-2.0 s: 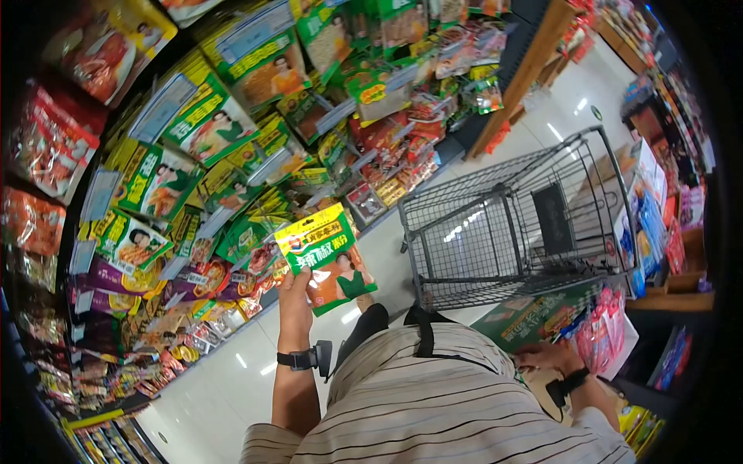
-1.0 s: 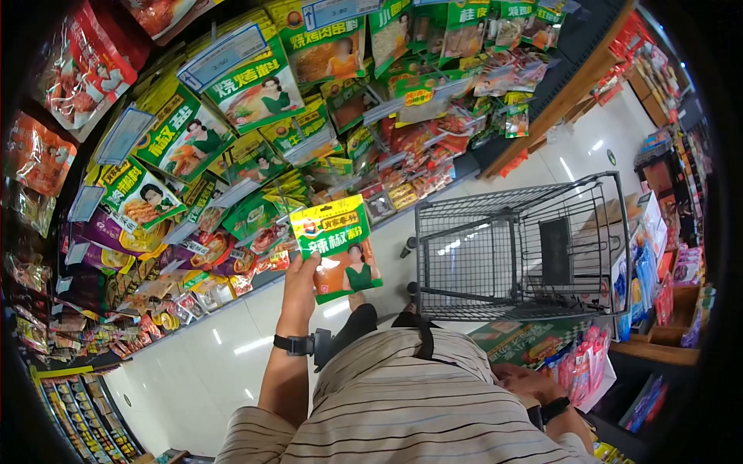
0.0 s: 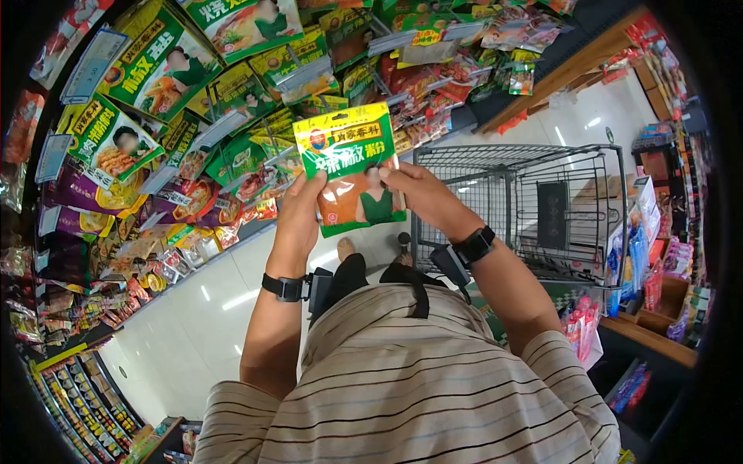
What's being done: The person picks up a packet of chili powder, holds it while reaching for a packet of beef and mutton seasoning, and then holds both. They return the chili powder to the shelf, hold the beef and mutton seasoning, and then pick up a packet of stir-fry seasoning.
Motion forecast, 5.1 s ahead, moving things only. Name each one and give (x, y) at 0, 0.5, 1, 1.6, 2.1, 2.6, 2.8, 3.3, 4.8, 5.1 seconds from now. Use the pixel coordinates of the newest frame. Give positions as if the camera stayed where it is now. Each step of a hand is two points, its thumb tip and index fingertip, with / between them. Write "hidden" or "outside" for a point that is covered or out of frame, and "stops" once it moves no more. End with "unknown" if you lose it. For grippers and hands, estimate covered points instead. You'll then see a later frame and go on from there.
green and yellow chili powder packet: (351, 169) (386, 168) (423, 187) (428, 189) (432, 186) (444, 188) (445, 183) (428, 173) (423, 182) (417, 183)
green and yellow beef and mutton seasoning packet: hidden hidden hidden hidden hidden hidden (301, 72) (291, 72) (331, 105) (349, 131)
left hand: (320, 172)/(330, 165) (289, 145)/(299, 144) (281, 102)/(272, 100) (319, 132)/(320, 130) (391, 180)/(394, 183) (397, 174)/(397, 176) (319, 127)/(312, 124) (274, 104)/(261, 97) (284, 117)/(285, 117) (307, 142)/(311, 142)
right hand: (385, 170)/(370, 173) (415, 175)/(401, 177) (448, 198)/(435, 198) (453, 198)/(441, 198) (463, 195)/(445, 195) (471, 196)/(456, 197) (473, 187)/(458, 190) (455, 180)/(441, 182) (450, 184)/(439, 187) (447, 187)/(436, 192)

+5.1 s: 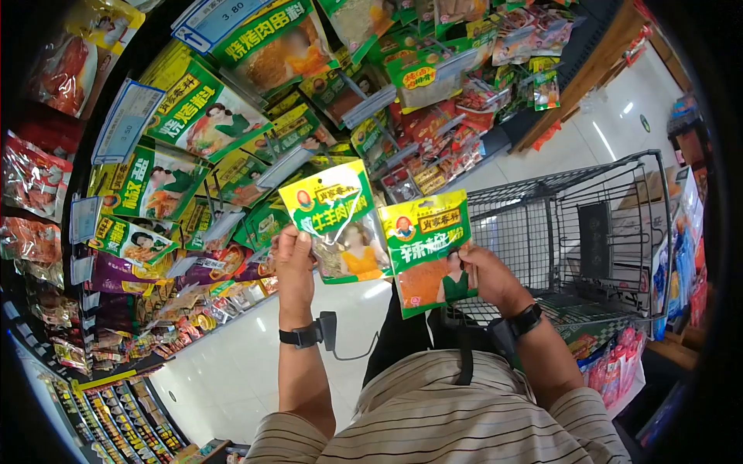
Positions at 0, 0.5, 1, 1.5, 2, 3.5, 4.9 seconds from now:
green and yellow chili powder packet: (430, 252) (415, 242) (395, 234) (392, 231) (402, 226) (399, 233) (399, 240)
green and yellow beef and mutton seasoning packet: (337, 224) (354, 246) (389, 248) (393, 243) (402, 238) (397, 243) (399, 249)
left hand: (303, 231)/(308, 230) (340, 245)/(342, 246) (359, 236)/(367, 234) (347, 235)/(355, 237) (300, 242)/(308, 240) (258, 156)/(263, 155) (254, 149)/(263, 157)
right hand: (462, 253)/(451, 259) (448, 241)/(437, 244) (428, 235)/(418, 246) (425, 232)/(413, 237) (436, 228)/(422, 231) (427, 237)/(419, 238) (428, 242)/(418, 246)

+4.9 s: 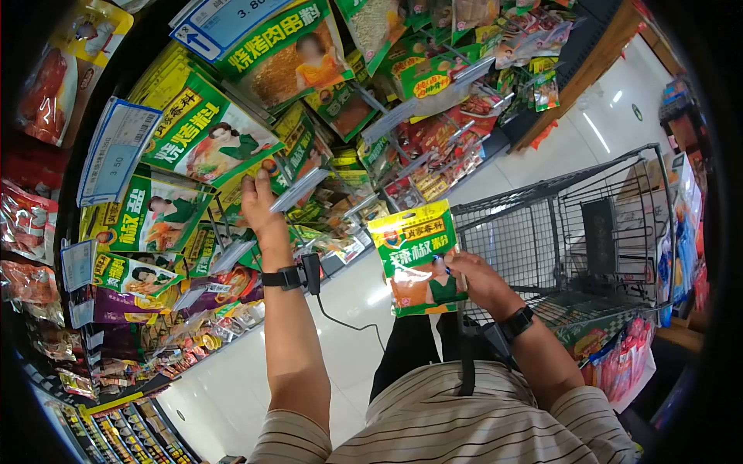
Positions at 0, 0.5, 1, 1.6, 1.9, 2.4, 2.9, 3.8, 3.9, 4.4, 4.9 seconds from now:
green and yellow chili powder packet: (419, 258) (427, 267) (428, 283) (424, 294) (417, 292) (363, 268) (355, 259) (288, 221) (285, 220) (279, 214) (289, 188)
green and yellow beef and mutton seasoning packet: (421, 268) (423, 272) (424, 277) (419, 283) (416, 282) (420, 276) (408, 270) (388, 267) (385, 269) (383, 272) (376, 270)
left hand: (260, 169)/(270, 177) (262, 176)/(261, 173) (370, 265)/(378, 261) (380, 276)/(386, 276) (388, 280)/(390, 269) (344, 267)/(348, 252) (346, 260)/(347, 248) (295, 213)/(306, 212) (297, 216)/(305, 217) (288, 207)/(298, 205) (277, 171)/(285, 183)
right hand: (449, 257)/(438, 262) (456, 263)/(444, 265) (454, 265)/(439, 269) (447, 269)/(436, 275) (441, 270)/(435, 278) (439, 260)/(427, 266) (413, 262)/(407, 264) (406, 258)/(400, 266) (404, 258)/(398, 267) stops

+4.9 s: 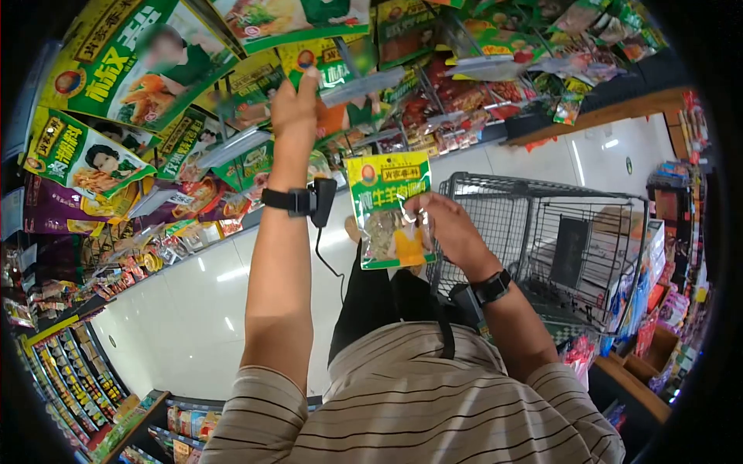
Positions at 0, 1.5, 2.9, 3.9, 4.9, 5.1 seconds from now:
green and yellow chili powder packet: (331, 87) (342, 70) stops
green and yellow beef and mutton seasoning packet: (391, 210) (458, 236) (476, 238) (475, 268) (363, 219) (365, 211)
left hand: (311, 67)/(309, 87) (422, 234)/(426, 228) (462, 272)/(459, 244) (453, 303)/(451, 271) (343, 241)/(349, 221) (343, 232)/(348, 214)
right hand: (425, 202)/(410, 209) (503, 248)/(495, 243) (517, 257)/(503, 255) (541, 282)/(512, 260) (444, 288)/(449, 292) (444, 286)/(448, 291)

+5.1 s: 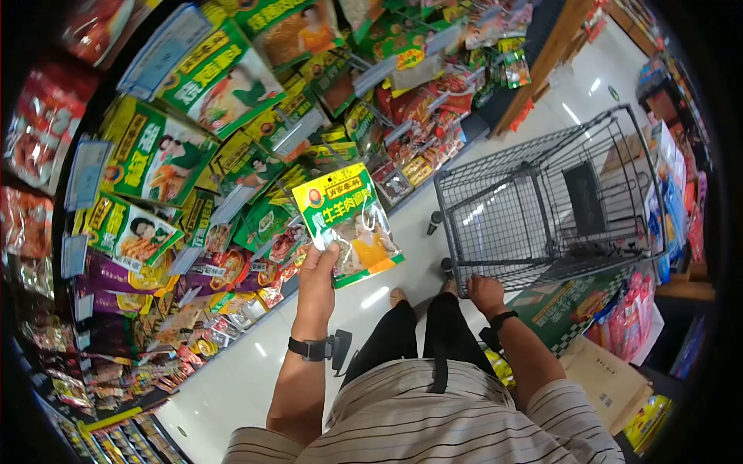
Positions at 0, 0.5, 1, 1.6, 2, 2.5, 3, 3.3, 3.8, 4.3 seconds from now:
green and yellow beef and mutton seasoning packet: (347, 225) (384, 221) (363, 233) (355, 233) (352, 217) (330, 217) (339, 208) (348, 203) (362, 192) (362, 189)
left hand: (334, 246)/(336, 233) (369, 239)/(372, 225) (351, 255)/(354, 238) (339, 257)/(341, 238) (334, 245)/(334, 221) (317, 249)/(312, 221) (325, 241)/(321, 215) (333, 238)/(329, 210) (348, 226)/(344, 200) (349, 223)/(344, 197)
right hand: (468, 280)/(475, 284) (469, 267)/(476, 276) (472, 269)/(479, 276) (474, 268)/(480, 275) (474, 266)/(480, 273) (476, 264)/(483, 271) (480, 261)/(486, 269) (481, 256)/(486, 262) (486, 251)/(491, 258) (486, 251)/(491, 257)

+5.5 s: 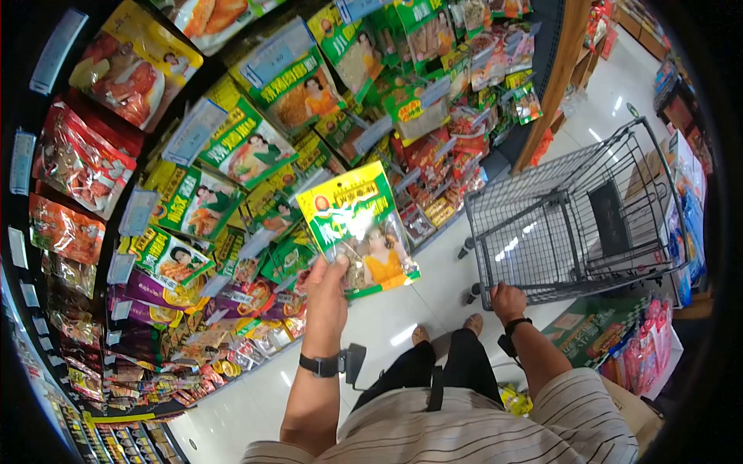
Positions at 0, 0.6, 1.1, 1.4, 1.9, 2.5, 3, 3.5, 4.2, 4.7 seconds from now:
green and yellow beef and mutton seasoning packet: (359, 230) (358, 237) (373, 255) (398, 259) (405, 296) (423, 333) (435, 323) (444, 310) (447, 299) (462, 311)
left hand: (343, 258)/(343, 237) (342, 264)/(343, 245) (360, 283)/(360, 262) (383, 289)/(382, 269) (377, 326)/(379, 311) (393, 340)/(390, 322) (410, 330)/(407, 315) (442, 333)/(413, 305) (447, 334)/(443, 324) (460, 335)/(460, 330)
right hand: (495, 286)/(501, 291) (496, 286)/(501, 292) (490, 270)/(488, 275) (451, 269)/(435, 268) (444, 305)/(429, 295) (454, 338)/(435, 322) (463, 326)/(447, 311) (462, 318)/(448, 306) (474, 310)/(459, 298) (483, 316)/(471, 307)

